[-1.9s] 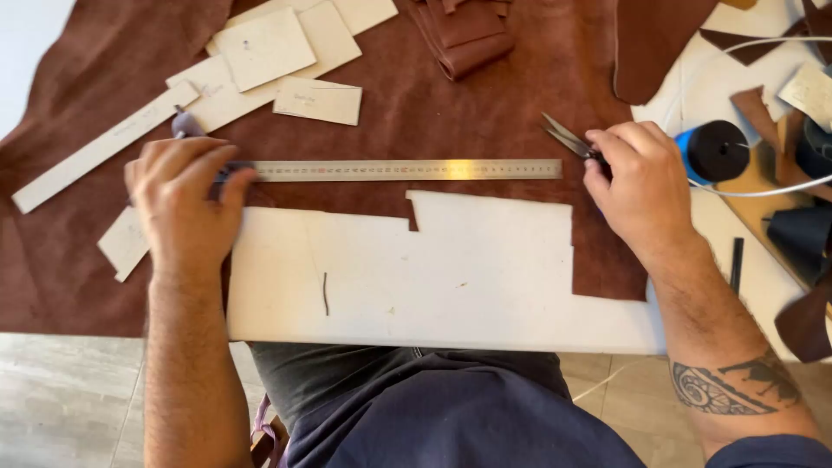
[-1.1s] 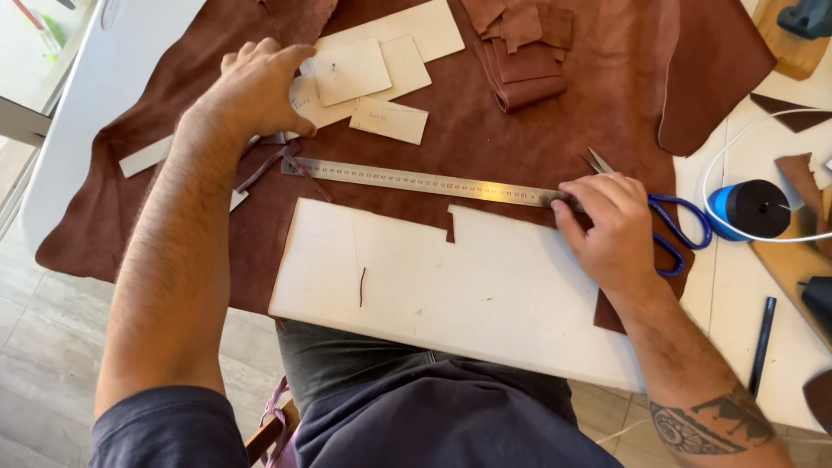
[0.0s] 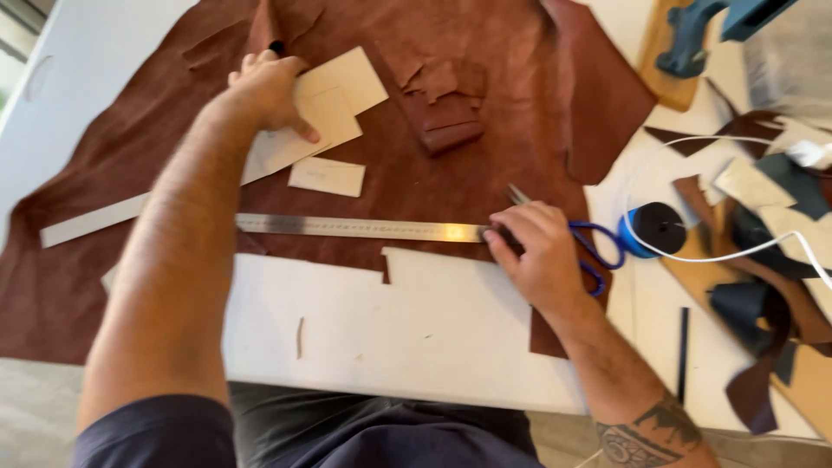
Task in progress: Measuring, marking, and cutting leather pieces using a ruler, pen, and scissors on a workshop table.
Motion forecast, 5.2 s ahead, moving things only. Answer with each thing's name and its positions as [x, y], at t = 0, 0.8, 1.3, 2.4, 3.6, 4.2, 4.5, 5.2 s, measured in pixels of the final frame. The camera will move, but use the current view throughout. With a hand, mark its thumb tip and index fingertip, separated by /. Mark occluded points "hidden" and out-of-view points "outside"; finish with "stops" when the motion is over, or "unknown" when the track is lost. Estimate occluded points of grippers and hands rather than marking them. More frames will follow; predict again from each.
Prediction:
steel ruler: [358, 227] [376, 226] [376, 226] [376, 226] [361, 231] [375, 229] [378, 231] [384, 233]
black pen: [682, 355] [682, 355] [682, 355] [682, 355] [682, 355] [682, 355] [682, 355] [643, 364]
large rectangular cardboard template: [325, 94] [436, 251] [446, 267] [445, 264] [282, 130] stops
long wide cardboard template: [293, 134] [256, 152] stops
left hand: [319, 145]/[306, 62] [448, 286]/[449, 278] [444, 296]/[449, 313] [451, 296]/[453, 314] [316, 227]/[336, 209] [322, 217]/[345, 216] [314, 234]/[349, 223] [388, 291]/[385, 269]
right hand: [487, 229]/[492, 221] [560, 193]/[557, 191] [552, 197]/[548, 199] [546, 198]/[542, 198] [488, 256]/[484, 225] [512, 245]/[502, 228] [478, 300]/[482, 289] [643, 388]/[650, 382]

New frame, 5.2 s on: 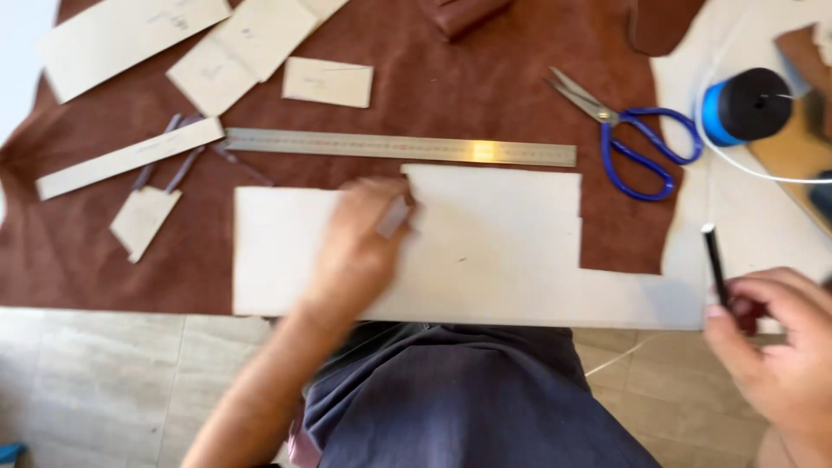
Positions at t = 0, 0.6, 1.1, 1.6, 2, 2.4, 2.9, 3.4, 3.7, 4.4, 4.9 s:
steel ruler: [400, 147] [392, 142] [395, 137] [395, 136] [394, 144] [420, 146] [464, 147] [467, 141] [470, 141] [461, 144] [461, 144]
blue-handled scissors: [611, 118] [611, 118] [611, 118] [611, 118] [613, 117] [605, 79] [524, 70] stops
black pen: [718, 273] [641, 83] [631, 86] [724, 100] [693, 154] [708, 106] [618, 86] [688, 163] [751, 150] [755, 114] [749, 117]
left hand: [413, 215]/[406, 190] [496, 235]/[466, 164] [504, 225]/[470, 171] [361, 152]/[386, 122] [344, 131]/[368, 121] [376, 144]/[403, 119] [412, 139]/[445, 123] [390, 125]/[404, 122] [421, 145]/[434, 140] [556, 268]/[551, 176] [558, 266]/[551, 176]
right hand: [715, 298]/[724, 292] [596, 100]/[602, 115] [596, 110]/[598, 117] [689, 86]/[669, 95] [646, 179]/[675, 150] [650, 132]/[676, 109] [573, 109]/[594, 80] [657, 155]/[664, 161] [722, 150]/[695, 138] [705, 118]/[698, 129] [699, 119]/[693, 131]

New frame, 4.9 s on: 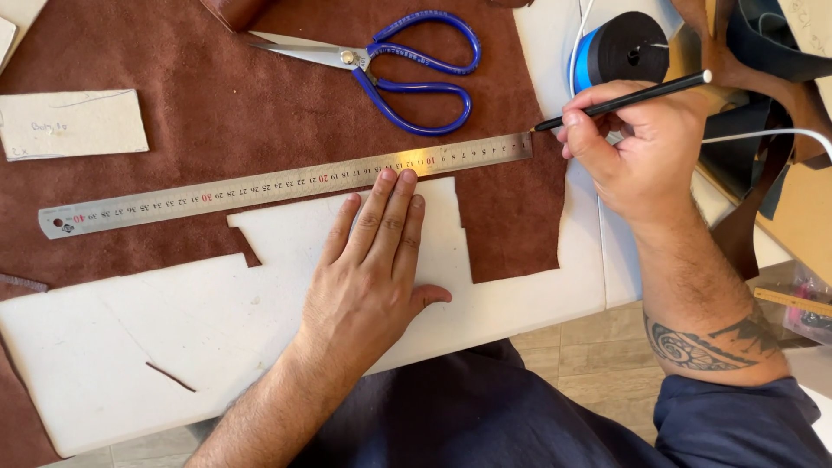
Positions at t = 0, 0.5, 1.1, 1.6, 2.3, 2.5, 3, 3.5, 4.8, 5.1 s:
steel ruler: [291, 185] [266, 188] [296, 182] [301, 180] [297, 181] [299, 181] [276, 188] [280, 187] [287, 194] [305, 181]
black pen: [621, 103] [523, 129] [372, 121] [309, 133] [311, 126] [497, 68] [622, 150] [619, 144] [410, 201] [372, 207]
left hand: [452, 294]/[418, 199] [453, 298]/[418, 195] [459, 293]/[414, 195] [457, 291]/[419, 198] [457, 290]/[417, 199] [451, 292]/[419, 196] [450, 288]/[417, 194] [445, 288]/[416, 195] [309, 175]/[362, 173] [322, 173]/[296, 166]
right hand: [570, 104]/[568, 114] [473, 131]/[473, 143] [336, 141]/[344, 149] [272, 157]/[277, 161] [272, 147]/[277, 156] [427, 82]/[431, 89] [574, 146]/[570, 154] [570, 144]/[568, 147] [372, 212]/[372, 200] [333, 222]/[328, 208]

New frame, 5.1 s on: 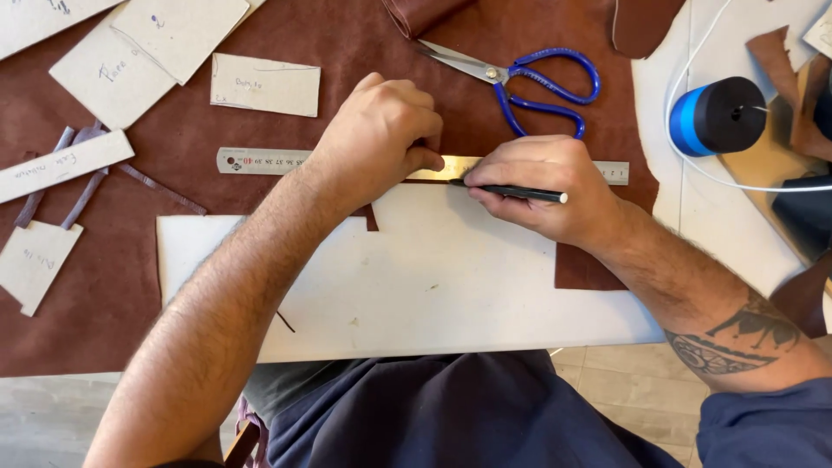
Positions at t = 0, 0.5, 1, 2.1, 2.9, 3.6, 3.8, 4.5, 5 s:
steel ruler: [426, 168] [423, 168] [424, 167] [445, 166] stops
black pen: [507, 190] [478, 191] [513, 184] [723, 192] [681, 204] [731, 198] [725, 188] [713, 160] [718, 162]
left hand: [440, 164]/[424, 153] [423, 164]/[429, 160] [423, 162]/[425, 157] [462, 164]/[471, 176] stops
right hand: [469, 197]/[468, 185] [442, 197]/[438, 186] [468, 194]/[464, 182] [679, 180]/[672, 186] [637, 199]/[631, 192] [691, 184]/[679, 190] [686, 178]/[671, 187] [676, 162]/[666, 173] [684, 154]/[670, 169]

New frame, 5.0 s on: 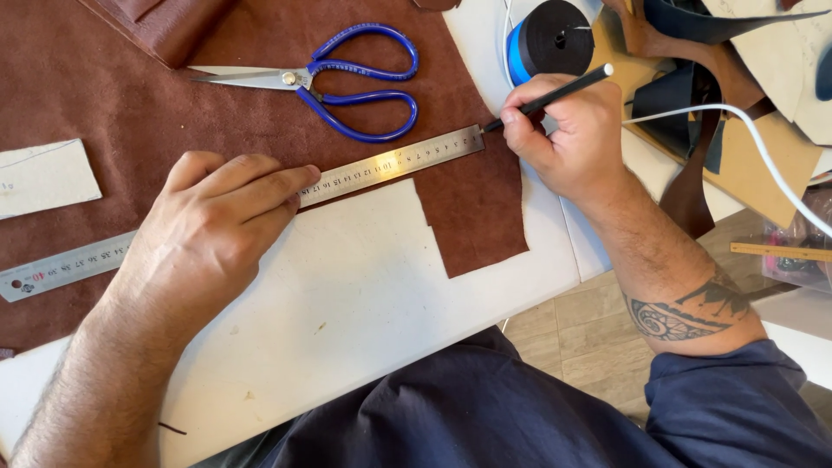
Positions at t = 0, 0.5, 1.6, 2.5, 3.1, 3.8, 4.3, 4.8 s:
steel ruler: [254, 208] [252, 207] [258, 205] [250, 207] [240, 209] [220, 216] [213, 218] [210, 221]
black pen: [546, 100] [545, 98] [425, 126] [247, 159] [246, 151] [277, 197] [271, 203] [280, 187]
left hand: [273, 198]/[301, 199] [276, 195]/[298, 197] [372, 284]/[279, 222] [362, 281]/[272, 228] [333, 283]/[268, 237] [169, 225]/[177, 238] [162, 228]/[172, 244] [147, 235]/[168, 232]
right hand: [508, 104]/[509, 119] [504, 100]/[506, 113] [381, 139]/[387, 144] [209, 185]/[223, 189] [207, 181]/[224, 186] [235, 214]/[251, 222] [227, 222]/[243, 223] [228, 221]/[233, 217]

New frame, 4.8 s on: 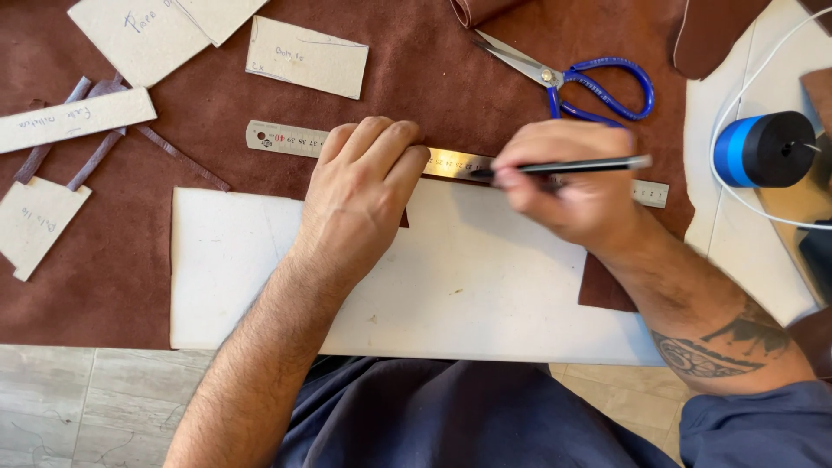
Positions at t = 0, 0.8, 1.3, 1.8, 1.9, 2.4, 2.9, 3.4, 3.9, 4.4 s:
steel ruler: [458, 165] [438, 252] [421, 235] [419, 287] [433, 320] [380, 303] [407, 309] [411, 312] [411, 324] [414, 322]
black pen: [559, 166] [552, 151] [547, 170] [828, 116] outside [589, 185] [553, 141] [546, 147] [525, 128] [484, 122]
left hand: [405, 152]/[418, 159] [382, 245]/[406, 244] [471, 261]/[437, 206] [428, 292]/[422, 303] [375, 355]/[394, 326] [374, 334]/[365, 287] [402, 338]/[395, 290] [422, 341]/[395, 302] [421, 353]/[393, 313] [421, 354]/[394, 315]
right hand: [498, 173]/[492, 171] [494, 154]/[499, 165] [498, 158]/[500, 159] outside outside [536, 182]/[533, 177] [508, 141]/[494, 143] [509, 143]/[492, 145] [504, 125]/[500, 137] [475, 102]/[487, 127]

